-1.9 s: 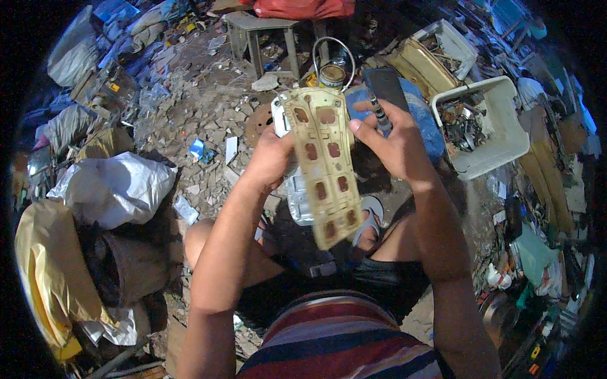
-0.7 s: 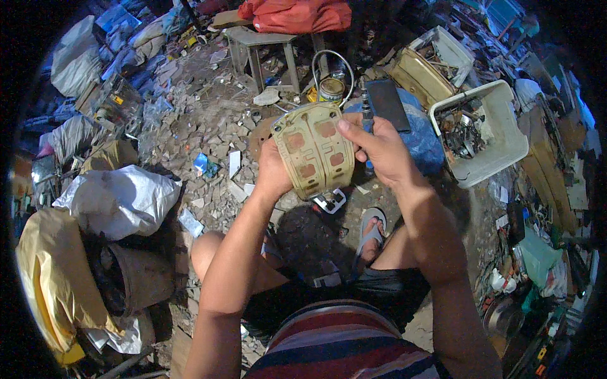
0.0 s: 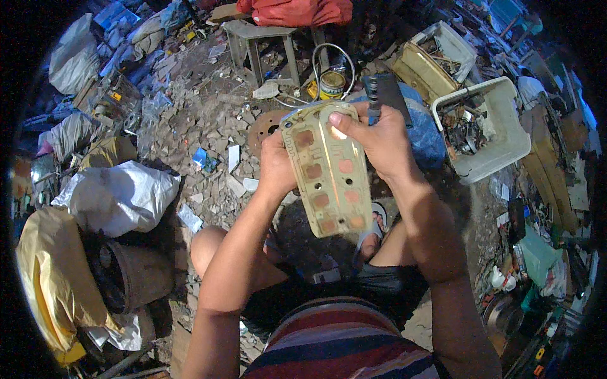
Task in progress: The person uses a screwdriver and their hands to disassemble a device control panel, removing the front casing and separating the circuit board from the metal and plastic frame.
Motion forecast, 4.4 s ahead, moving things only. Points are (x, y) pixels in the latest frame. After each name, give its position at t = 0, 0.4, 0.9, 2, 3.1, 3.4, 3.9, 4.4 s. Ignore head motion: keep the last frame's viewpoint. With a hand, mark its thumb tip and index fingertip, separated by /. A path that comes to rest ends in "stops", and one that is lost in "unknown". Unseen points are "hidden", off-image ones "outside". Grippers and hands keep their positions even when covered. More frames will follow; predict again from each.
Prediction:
beige panel with copper patches: (328, 171) (326, 173) (327, 172) (307, 174) (308, 198) (295, 206) (346, 172) (481, 124)
embossed silver metal plate: (287, 123) (295, 123) (297, 128) (294, 115) (304, 122) (291, 123) (296, 152) (295, 161)
blue and black screwdriver: (374, 104) (357, 113) (355, 115) (358, 122) (321, 150) (331, 148) (387, 104) hidden
left hand: (319, 149)/(314, 134) (322, 147)/(311, 135) (322, 146)/(309, 135) (305, 141)/(300, 134) (315, 146)/(304, 135) (301, 132)/(288, 133) (299, 126)/(288, 131) (259, 118)/(279, 119)
right hand: (334, 120)/(336, 118) (329, 129)/(338, 123) (322, 126)/(331, 122) (315, 134)/(324, 119) (326, 136)/(323, 124) (324, 147)/(326, 134) (378, 116)/(379, 115) (479, 155)/(483, 148)

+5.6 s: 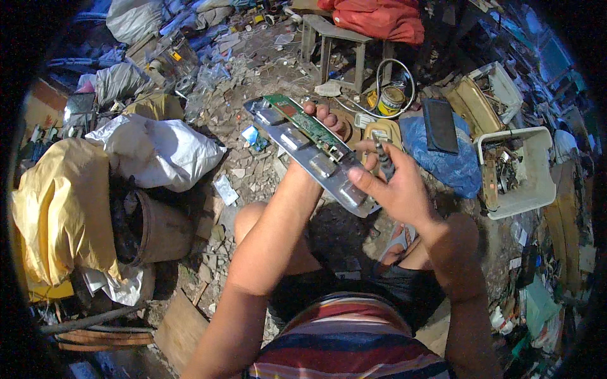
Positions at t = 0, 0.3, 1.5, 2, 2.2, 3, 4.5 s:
embossed silver metal plate: (308, 158) (313, 153) (305, 150) (309, 148) (315, 150) (332, 131) (363, 139)
green circuit board: (305, 126) (311, 126) (309, 118) (317, 124) (321, 122) (334, 104) (377, 107)
blue and black screwdriver: (384, 161) (383, 144) (367, 226) (365, 238) (378, 258) (392, 167) (403, 128)
left hand: (297, 108)/(311, 110) (294, 110)/(308, 115) (300, 88)/(351, 73) (317, 100)/(380, 91) (305, 114)/(329, 118) (297, 99)/(354, 96) (359, 138)/(386, 121)
right hand: (353, 177)/(367, 151) (355, 159)/(356, 151) (358, 204)/(344, 185) (360, 216)/(345, 202) (357, 207)/(350, 182) (405, 181)/(395, 156) (374, 140)/(389, 124)

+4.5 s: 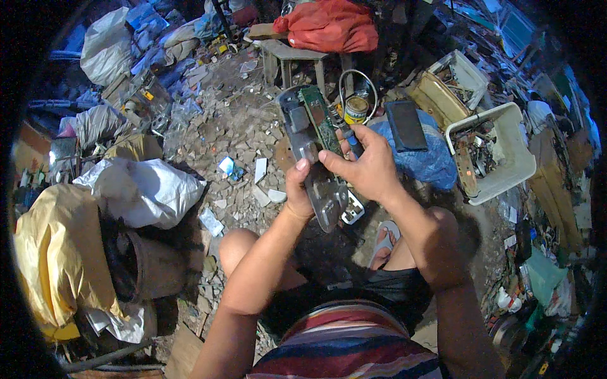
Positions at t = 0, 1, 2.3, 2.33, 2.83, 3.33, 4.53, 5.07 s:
embossed silver metal plate: (311, 159) (317, 162) (345, 204) (344, 207) (345, 204) (348, 188) (333, 173) (334, 173)
green circuit board: (322, 126) (328, 137) (360, 197) (359, 199) (354, 189) (355, 160) (409, 157) (410, 158)
blue and black screwdriver: (351, 139) (356, 151) (393, 145) (388, 147) (389, 144) (369, 169) (442, 155) (440, 159)
left hand: (303, 160)/(333, 136) (323, 176)/(339, 146) (330, 172)/(380, 195) (329, 174)/(379, 196) (323, 159)/(378, 181) (318, 147)/(356, 150) (271, 142)/(343, 131) (271, 142)/(345, 132)
right hand: (324, 157)/(338, 139) (334, 171)/(345, 144) (398, 149)/(398, 139) (397, 150)/(398, 139) (394, 137)/(393, 131) (350, 177)/(368, 156) (438, 154)/(393, 139) (436, 158)/(395, 144)

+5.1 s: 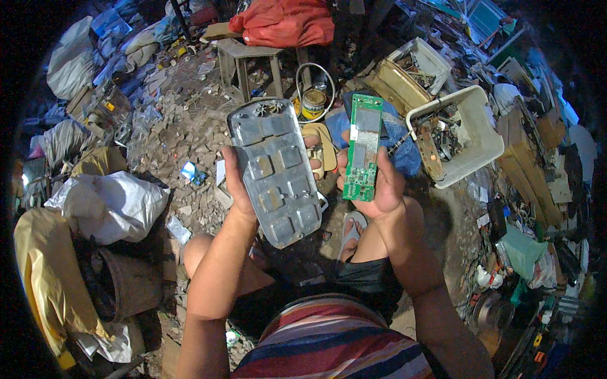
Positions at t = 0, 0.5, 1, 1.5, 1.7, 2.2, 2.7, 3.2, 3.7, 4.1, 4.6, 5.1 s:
embossed silver metal plate: (276, 172) (277, 173) (277, 173) (247, 157) (234, 158) (239, 156) (181, 113) (179, 237) (179, 225) stops
green circuit board: (363, 148) (362, 145) (361, 148) (364, 125) (363, 122) (363, 127) (385, 136) (348, 138) (289, 136) (274, 113) (282, 121) (276, 125)
blue and black screwdriver: (396, 147) (392, 141) (384, 150) (402, 130) (399, 126) (388, 134) hidden hidden hidden (308, 115) (322, 117) (312, 117)
left hand: (217, 146)/(293, 128) (220, 145)/(293, 127) (219, 145)/(292, 127) (190, 138)/(257, 110) (176, 138)/(242, 102) (183, 139)/(248, 109) (170, 112)/(178, 112) (169, 235)/(169, 237) (205, 164)/(210, 160) (267, 121)/(267, 119) (267, 114)/(276, 102) (259, 114)/(268, 104)
right hand: (390, 146)/(346, 135) (388, 137)/(344, 133) (380, 138)/(347, 139) (381, 131)/(368, 125) (377, 125)/(364, 119) (379, 125)/(358, 121) (396, 132)/(382, 126) (356, 135)/(344, 138) (297, 145)/(293, 136) (296, 116)/(276, 109) (304, 123)/(290, 121) (296, 122)/(282, 128)

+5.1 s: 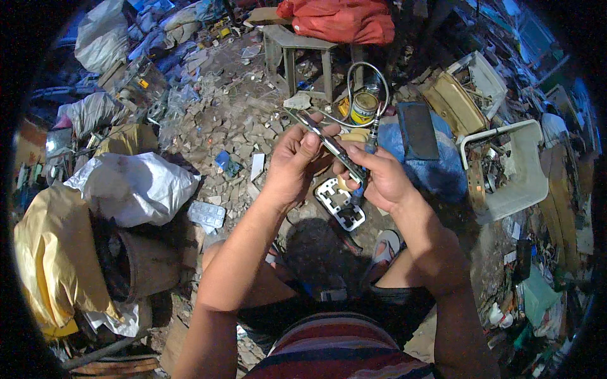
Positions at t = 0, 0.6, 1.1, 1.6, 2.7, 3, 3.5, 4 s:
green circuit board: (328, 145) (332, 145) (340, 153) (345, 160) (353, 174) (334, 161) (343, 168) (318, 152)
blue and black screwdriver: (372, 142) (375, 144) (379, 152) (382, 154) (401, 139) (411, 148) (387, 143) (399, 133)
left hand: (310, 133)/(320, 116) (322, 143)/(320, 116) (349, 172)/(340, 130) (351, 180)/(344, 135) (345, 168)/(362, 148) (321, 161)/(343, 139) (342, 173)/(343, 140) (305, 150)/(325, 128)
right hand: (352, 146)/(334, 149) (359, 147)/(337, 147) (346, 161)/(345, 144) (349, 162)/(347, 148) (381, 136)/(375, 141) (406, 125)/(396, 131) (356, 145)/(362, 144) (370, 135)/(373, 135)

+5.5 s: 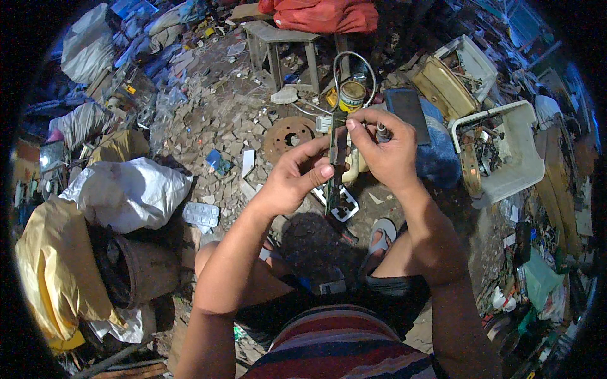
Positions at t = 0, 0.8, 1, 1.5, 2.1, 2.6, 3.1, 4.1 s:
green circuit board: (335, 161) (326, 159) (328, 161) (327, 148) (323, 133) (317, 126) (319, 140) (325, 149)
blue and black screwdriver: (382, 134) (393, 119) (393, 119) (383, 117) (379, 124) (381, 125) (380, 128) (373, 128)
left hand: (337, 170)/(338, 137) (313, 147)/(340, 142) (316, 148)/(341, 143) (329, 156)/(324, 123) (333, 157)/(309, 123) (327, 153)/(311, 126) (305, 141)/(322, 124) (314, 150)/(316, 123)
right hand: (353, 124)/(354, 117) (352, 121)/(350, 108) (350, 123)/(349, 109) (352, 121)/(347, 112) (340, 133)/(339, 125) (343, 130)/(338, 121) (336, 140)/(333, 123) (336, 142)/(331, 129)

